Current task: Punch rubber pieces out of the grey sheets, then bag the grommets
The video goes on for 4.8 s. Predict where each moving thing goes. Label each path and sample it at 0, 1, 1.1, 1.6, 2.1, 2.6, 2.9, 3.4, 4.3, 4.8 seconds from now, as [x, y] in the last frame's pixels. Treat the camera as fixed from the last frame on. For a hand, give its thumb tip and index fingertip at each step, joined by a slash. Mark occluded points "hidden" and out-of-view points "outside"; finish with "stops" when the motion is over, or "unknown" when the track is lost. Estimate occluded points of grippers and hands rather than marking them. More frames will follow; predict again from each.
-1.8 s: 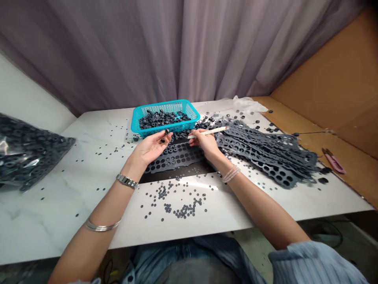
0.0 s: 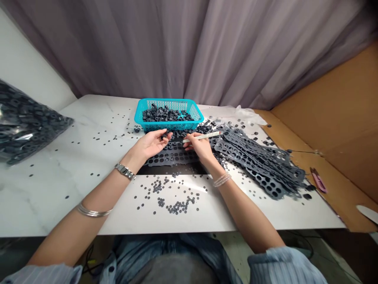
white pen-shaped punch tool: [203, 136] [192, 139] [191, 137] [195, 136] [202, 136] [195, 138] [192, 140] [187, 141] [199, 137] [192, 139]
handful of black rubber grommets: [165, 136] hidden hidden hidden [162, 132] [161, 139] hidden hidden [163, 137] [158, 139]
left hand: [166, 132]/[166, 130] [177, 146]/[177, 144] [177, 146]/[177, 146] [167, 127]/[165, 127] [163, 128]/[163, 126] [166, 136]/[171, 132] [171, 143]/[175, 144] [172, 150]/[173, 150] [166, 131]/[166, 130] [166, 131]/[168, 131]
right hand: [187, 135]/[186, 140] [181, 138]/[181, 145] [180, 138]/[181, 145] [182, 137]/[182, 143] [187, 135]/[186, 139] [180, 139]/[180, 145] [178, 140]/[177, 146] [176, 141]/[178, 148] [185, 134]/[183, 139] [178, 137]/[178, 143]

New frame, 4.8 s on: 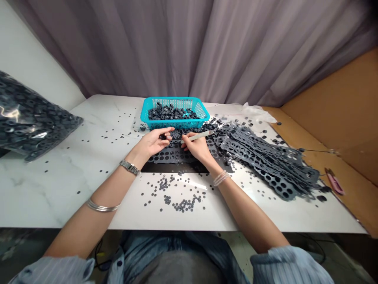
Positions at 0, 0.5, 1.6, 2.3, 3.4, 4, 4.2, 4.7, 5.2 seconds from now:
white pen-shaped punch tool: [198, 136] [194, 135] [202, 131] [192, 134] [191, 132] [197, 134] [193, 136] stops
handful of black rubber grommets: [163, 137] hidden [162, 130] [161, 134] hidden [157, 131] [155, 132] hidden hidden
left hand: [171, 129]/[173, 129] [177, 144]/[179, 142] [163, 124]/[165, 121] [166, 127]/[166, 125] [165, 126]/[162, 126] [160, 125]/[161, 122] [164, 126]/[165, 127] [172, 146]/[176, 143] [170, 132]/[168, 133]

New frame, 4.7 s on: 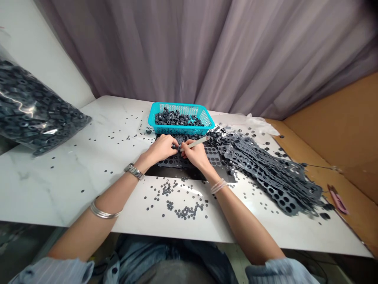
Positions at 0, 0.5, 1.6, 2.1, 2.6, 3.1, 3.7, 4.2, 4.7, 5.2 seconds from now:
white pen-shaped punch tool: [196, 143] [197, 141] [248, 139] [227, 132] [219, 137] [196, 142] [192, 144] [188, 144] [201, 141] [198, 141]
left hand: [177, 151]/[181, 149] [176, 137]/[174, 138] [197, 103]/[199, 107] [176, 80]/[174, 87] [167, 151]/[169, 153] [174, 152]/[176, 149] [174, 151]/[175, 151] [174, 150]/[175, 154] [165, 137]/[165, 138] [161, 141]/[164, 137]
right hand: [183, 144]/[183, 150] [184, 143]/[183, 148] [241, 124]/[233, 127] [213, 130]/[212, 135] [205, 139]/[207, 143] [182, 143]/[181, 150] [179, 144]/[179, 152] [178, 146]/[179, 153] [186, 138]/[184, 145] [184, 138]/[183, 145]

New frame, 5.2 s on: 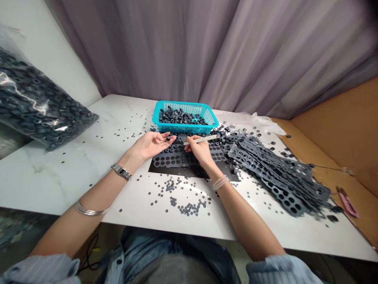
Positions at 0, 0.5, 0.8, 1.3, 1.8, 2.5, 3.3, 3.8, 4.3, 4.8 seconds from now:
white pen-shaped punch tool: [201, 140] [195, 141] [191, 140] [195, 138] [197, 139] [198, 139] [193, 141] [192, 142] [189, 142] [195, 142]
left hand: [165, 139]/[168, 135] [178, 147]/[180, 144] [177, 147]/[178, 147] [175, 145]/[176, 145] [175, 146]/[178, 146] [169, 131]/[168, 131] [161, 136]/[166, 131] [169, 141]/[171, 142] [173, 151]/[174, 152] [161, 131]/[159, 131]
right hand: [188, 137]/[187, 143] [182, 140]/[183, 148] [181, 141]/[181, 148] [182, 140]/[183, 147] [182, 140]/[182, 146] [184, 138]/[183, 144] [180, 142]/[179, 148] [178, 143]/[179, 151] [177, 144]/[178, 152] [182, 141]/[180, 148]

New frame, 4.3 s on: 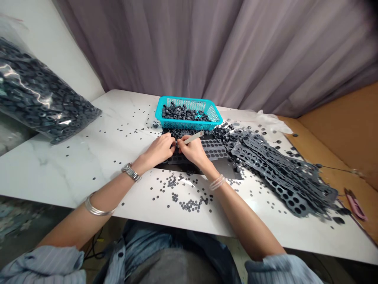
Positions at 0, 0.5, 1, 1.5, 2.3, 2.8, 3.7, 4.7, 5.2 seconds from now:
white pen-shaped punch tool: [192, 138] [198, 139] [198, 138] [194, 138] [207, 135] [206, 136] [197, 138] [188, 140] [200, 138]
left hand: [175, 147]/[176, 149] [163, 126]/[161, 126] [171, 129]/[172, 133] [177, 145]/[177, 144] [159, 121]/[160, 123] [162, 124]/[160, 119] [177, 138]/[177, 137] [173, 144]/[172, 148] [166, 129]/[167, 128]
right hand: [180, 140]/[181, 148] [184, 137]/[183, 144] [185, 135]/[184, 142] [181, 137]/[182, 144] [191, 131]/[190, 136] [190, 132]/[189, 136] [183, 137]/[182, 142] [178, 141]/[178, 149] [185, 135]/[183, 140]

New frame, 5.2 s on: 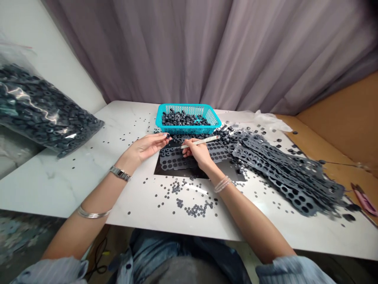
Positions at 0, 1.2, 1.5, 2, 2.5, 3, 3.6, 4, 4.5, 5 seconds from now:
white pen-shaped punch tool: [200, 142] [186, 141] [189, 141] [197, 141] [188, 144] [183, 146] [193, 143] [201, 140] [187, 143] [184, 143]
left hand: [167, 136]/[168, 135] [174, 149]/[174, 149] [173, 143]/[170, 143] [161, 140]/[162, 136] [167, 154]/[172, 152] [169, 153]/[168, 156] [162, 134]/[158, 137] [165, 137]/[165, 133] [167, 151]/[170, 147] [167, 150]/[170, 149]
right hand: [185, 140]/[184, 146] [176, 143]/[177, 149] [177, 143]/[178, 149] [184, 138]/[182, 144] [175, 146]/[176, 152] [173, 147]/[175, 155] [179, 141]/[177, 147] [187, 135]/[184, 141] [174, 142]/[174, 149] [172, 144]/[173, 152]

